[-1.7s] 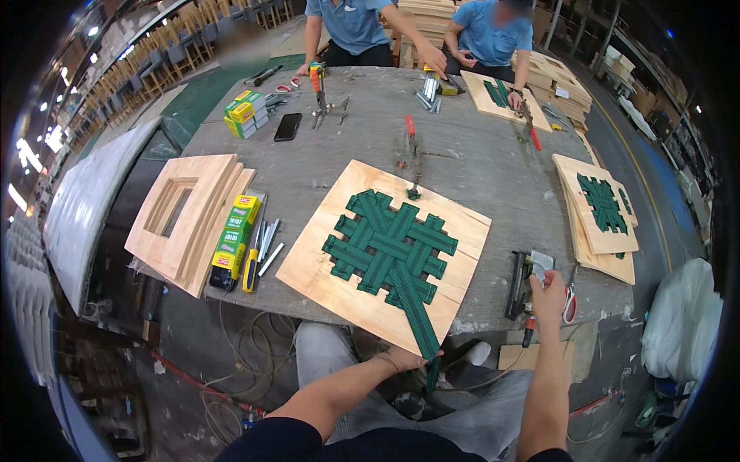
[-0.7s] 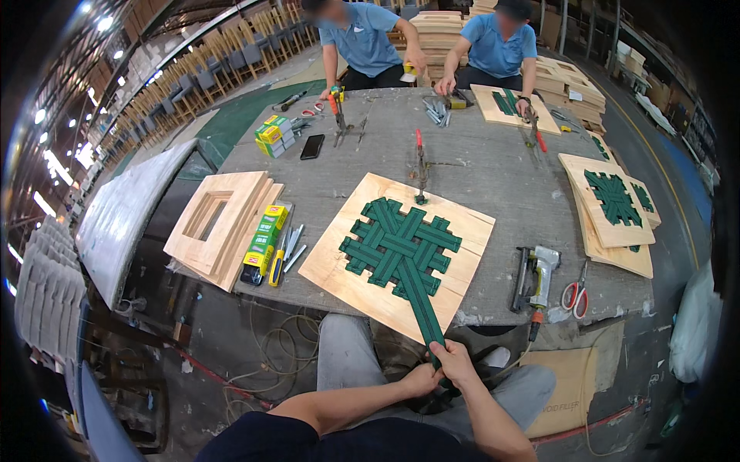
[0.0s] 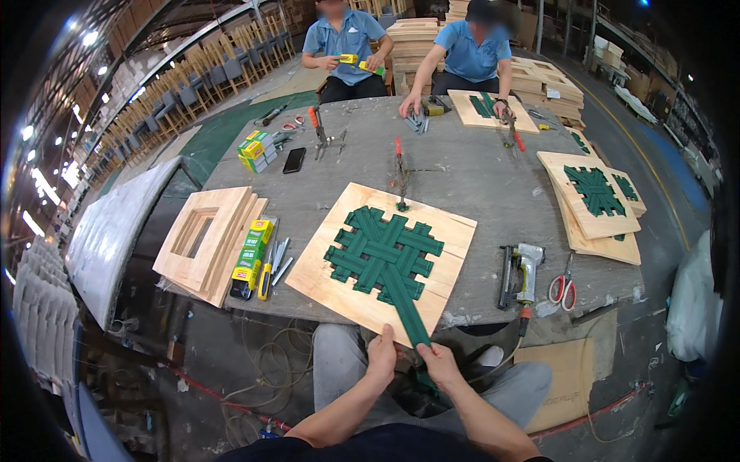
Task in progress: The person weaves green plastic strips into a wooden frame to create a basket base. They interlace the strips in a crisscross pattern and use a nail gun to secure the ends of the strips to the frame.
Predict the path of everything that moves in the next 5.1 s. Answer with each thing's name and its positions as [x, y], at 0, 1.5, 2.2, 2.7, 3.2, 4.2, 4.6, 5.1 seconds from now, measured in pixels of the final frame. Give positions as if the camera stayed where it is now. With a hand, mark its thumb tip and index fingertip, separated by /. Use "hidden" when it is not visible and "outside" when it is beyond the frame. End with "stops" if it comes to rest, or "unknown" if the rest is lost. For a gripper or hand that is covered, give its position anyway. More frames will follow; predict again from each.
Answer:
pneumatic staple gun: [524, 275] [524, 275] [524, 275] [525, 281] [493, 293] [431, 321] [425, 325] [455, 324]
left hand: [385, 323]/[398, 337] [412, 369]/[408, 363] [430, 350]/[434, 343] [430, 354]/[424, 350] [435, 351]/[431, 343] [436, 347]/[437, 339] [436, 349]/[436, 342] [441, 352]/[443, 364]
right hand: [417, 344]/[412, 353] [422, 356]/[423, 365] [423, 359]/[421, 355] [527, 275]/[539, 274] [479, 279]/[488, 277] [413, 321]/[418, 312] [407, 327]/[413, 321] [437, 316]/[445, 310]

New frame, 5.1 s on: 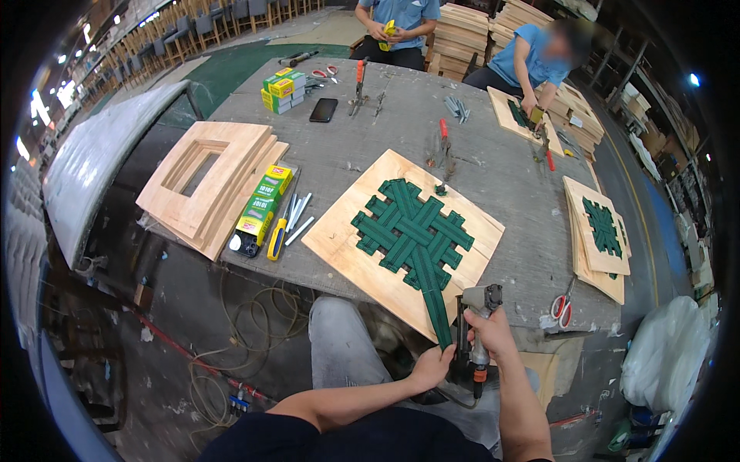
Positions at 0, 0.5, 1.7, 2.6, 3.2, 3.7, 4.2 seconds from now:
pneumatic staple gun: [479, 322] [470, 317] [457, 308] [514, 330] [495, 341] [536, 353] [535, 401]
long green webbing strap: [441, 325] [393, 301] [391, 307] [427, 316] stops
left hand: [454, 345]/[449, 357] [424, 244]/[429, 258] [424, 244]/[427, 257] [432, 332]/[425, 326] [480, 357]/[489, 352] [387, 320]/[385, 309] [294, 238]/[289, 239]
right hand: [465, 312]/[470, 307] [454, 308]/[458, 305] [443, 300]/[448, 296] [528, 320]/[516, 303] [532, 319]/[490, 308] [567, 344]/[551, 331] [576, 407]/[570, 397]

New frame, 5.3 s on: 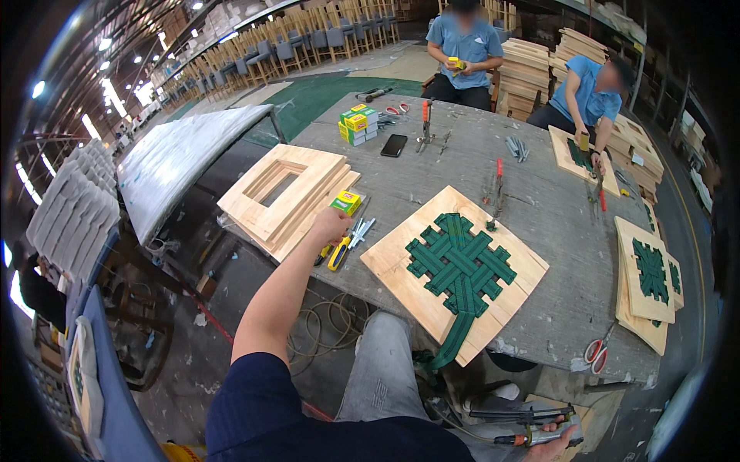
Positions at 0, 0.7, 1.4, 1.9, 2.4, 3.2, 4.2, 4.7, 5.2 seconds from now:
pneumatic staple gun: [538, 427] [540, 430] [561, 402] [577, 400] [583, 403] [574, 414] [564, 395] [498, 353] [483, 330]
long green webbing strap: [453, 342] [453, 342] [453, 342] [453, 342] [453, 342] [453, 342] [451, 342] [432, 322] [431, 327]
strip of metal staples: hidden [402, 270] [460, 297] [574, 387] hidden hidden hidden hidden hidden
left hand: [350, 221]/[350, 223] [390, 275]/[392, 268] [448, 319]/[452, 301] [540, 407]/[561, 391] [559, 404]/[579, 388] [514, 437]/[539, 398] [445, 349]/[438, 345] [457, 266]/[465, 279] [459, 268]/[467, 278]
right hand: [578, 424]/[564, 416] [580, 418]/[569, 408] [591, 409]/[575, 389] [601, 407]/[591, 366] [599, 404]/[583, 370] [593, 423]/[588, 380] [576, 397]/[564, 368] [494, 342]/[497, 334] [475, 322]/[480, 330]

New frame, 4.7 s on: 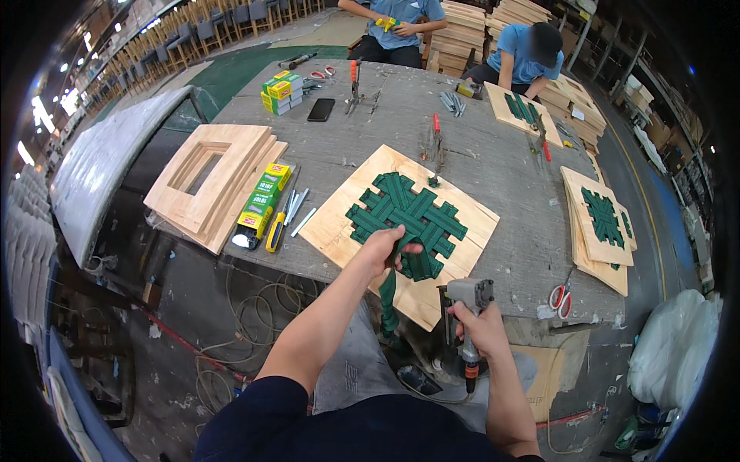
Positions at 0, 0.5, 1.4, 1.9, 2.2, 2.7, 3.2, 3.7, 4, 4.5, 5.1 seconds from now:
pneumatic staple gun: [467, 315] [447, 295] [447, 297] [530, 282] stops
red and white scissors: [562, 296] [562, 296] [562, 296] [562, 296] [559, 292] [561, 271] [459, 274] [453, 283] [452, 290] [562, 295] [568, 300]
long green webbing strap: [388, 291] [387, 295] [386, 290] [391, 282] [383, 286] [384, 292] [392, 288] [417, 274] [429, 287] [325, 283] [316, 273]
left hand: [404, 228]/[415, 241] [406, 230]/[416, 239] [404, 230]/[414, 240] [399, 231]/[409, 241] [398, 231]/[408, 241] [405, 231]/[415, 240] [417, 238]/[425, 249] [425, 252]/[430, 265] [422, 275]/[425, 285] [295, 236]/[288, 232] [290, 232]/[282, 231]
right hand: [458, 303]/[459, 294] [434, 285]/[440, 292] [432, 291]/[439, 285] [532, 258]/[525, 269] [552, 294]/[563, 294] [553, 288]/[570, 263] [467, 292]/[464, 269] [453, 292]/[447, 278] [450, 290]/[448, 273] [559, 297]/[569, 289] [526, 281]/[539, 279]

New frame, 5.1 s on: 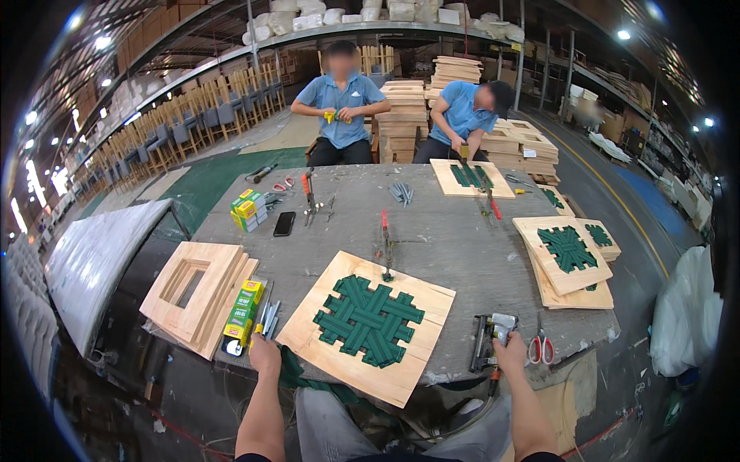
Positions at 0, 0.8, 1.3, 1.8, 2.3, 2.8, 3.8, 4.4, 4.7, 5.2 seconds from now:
wooden frame with woven green webbing: [369, 320] [369, 320] [369, 320] [369, 320] [369, 320] [365, 317] [393, 344] [383, 324] [379, 332] [378, 329]
pneumatic staple gun: [495, 341] [516, 318] stops
long green webbing strap: [295, 372] [317, 370] [322, 371] [318, 371] [325, 370] [344, 385] [311, 423] [322, 416] [340, 420] [357, 415]
red-handled toggle clamp: [386, 245] [386, 245] [401, 245] [387, 234] [385, 224] stops
left hand: [269, 339]/[262, 338] [326, 315]/[327, 310] [334, 326]/[338, 318] [332, 326]/[336, 318] [335, 319]/[336, 313] [334, 371]/[337, 367] [332, 396]/[337, 385] [293, 379]/[320, 383] [336, 387]/[347, 393] [340, 381]/[348, 390]
right hand: [496, 338]/[511, 332] [442, 277]/[447, 271] [384, 217]/[391, 208] [380, 182]/[382, 194] [445, 359]/[443, 365] [415, 379]/[403, 386] [514, 369]/[482, 368] [451, 377]/[444, 369] [435, 390]/[435, 383] [431, 404]/[445, 377]

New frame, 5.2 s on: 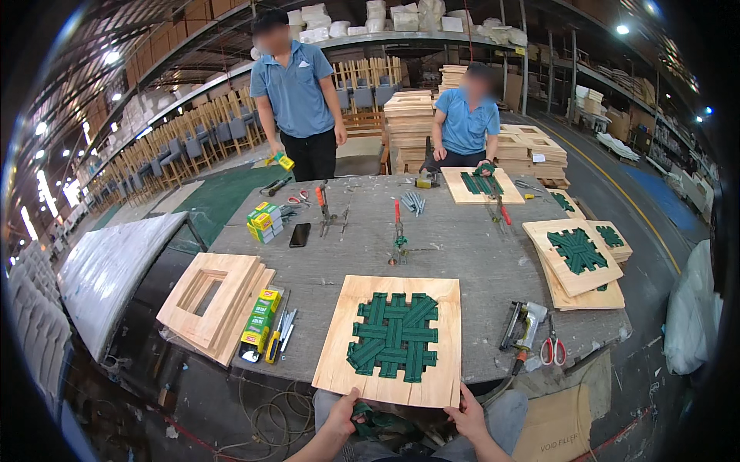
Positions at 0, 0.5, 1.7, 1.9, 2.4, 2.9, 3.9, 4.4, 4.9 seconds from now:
long green webbing strap: [372, 419] [379, 427] [347, 388] [345, 383] [348, 384] [347, 386] [343, 404] [381, 394] [381, 400]
red-handled toggle clamp: [398, 233] [398, 233] [398, 233] [401, 252] [413, 250] [398, 252] stops
left hand: [356, 387]/[363, 395] [375, 397]/[382, 400] [364, 344]/[365, 335] [362, 347]/[365, 336] [365, 344]/[367, 333] [355, 335]/[353, 326] [339, 387]/[323, 368] [379, 371]/[370, 354] [354, 373]/[336, 349]
right hand: [445, 408]/[459, 382] [452, 398]/[468, 378] [381, 197]/[388, 189] [379, 214]/[389, 206] [402, 218]/[405, 214] [438, 388]/[445, 371] [429, 378]/[435, 368] [388, 416]/[388, 397] [408, 428]/[401, 428]

